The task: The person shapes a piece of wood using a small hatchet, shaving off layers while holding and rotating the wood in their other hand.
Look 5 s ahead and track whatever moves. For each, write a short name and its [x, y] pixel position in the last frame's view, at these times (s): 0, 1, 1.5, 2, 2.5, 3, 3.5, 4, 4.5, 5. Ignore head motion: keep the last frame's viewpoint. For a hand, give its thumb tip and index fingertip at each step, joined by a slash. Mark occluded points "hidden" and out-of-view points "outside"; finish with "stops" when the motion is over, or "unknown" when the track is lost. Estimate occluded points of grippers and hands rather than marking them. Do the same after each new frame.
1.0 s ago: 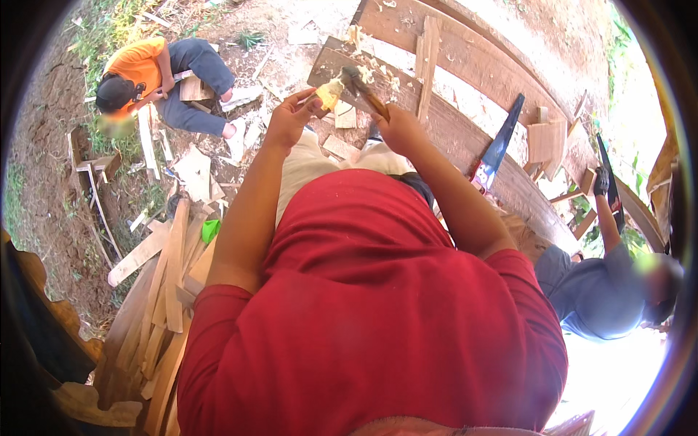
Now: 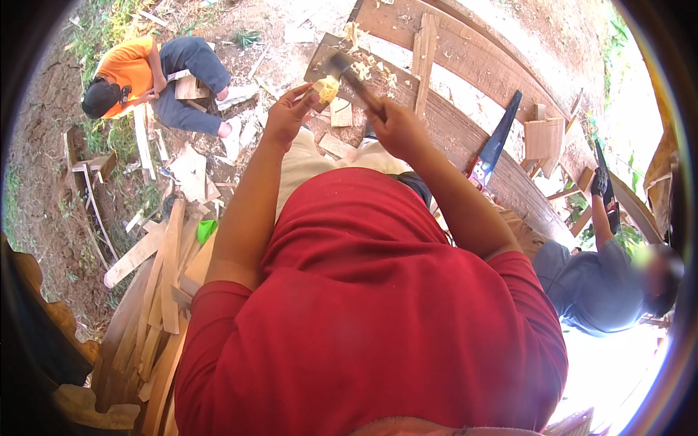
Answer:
small hatchet with wooden handle: [358, 84] [359, 76] [351, 58] [343, 82] [361, 73] [369, 72] [375, 86] [357, 77] [344, 68] [337, 62]
pale yellow piece of wood: [325, 90] [325, 90] [325, 91] [327, 94] [327, 90] [325, 89] [323, 91] [313, 85] [305, 80] [305, 72]
left hand: [316, 95]/[312, 87] [314, 96]/[308, 91] [317, 99]/[310, 94] [318, 100]/[312, 92] [319, 96]/[309, 94] [317, 97]/[309, 92] [323, 108]/[306, 86] [315, 94]/[286, 82] [309, 91]/[277, 84] [316, 82]/[286, 75]
right hand: [367, 115]/[377, 113] [371, 107]/[380, 105] [364, 92]/[376, 90] [358, 101]/[370, 101] [374, 96]/[385, 95] [377, 98]/[387, 97] [388, 115]/[399, 118] [372, 103]/[380, 96] [356, 97]/[367, 97] [354, 95]/[363, 92]

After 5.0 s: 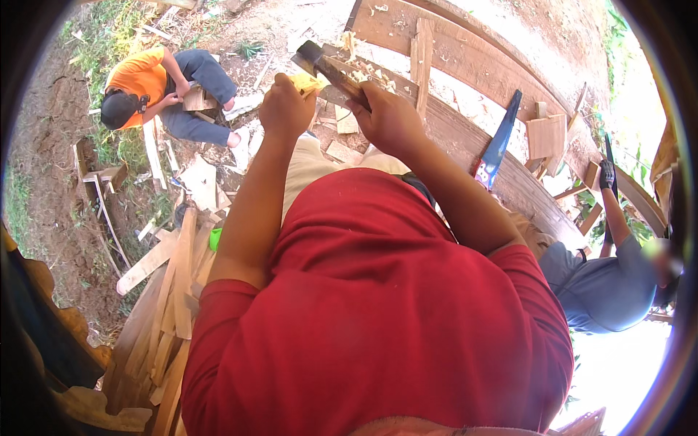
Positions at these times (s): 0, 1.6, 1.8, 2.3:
small hatchet with wooden handle: [334, 74] [350, 86] [359, 78] [346, 94]
right hand: [351, 105]/[361, 101] [362, 115]/[370, 113] [365, 108]/[374, 106] [359, 121]/[369, 120]

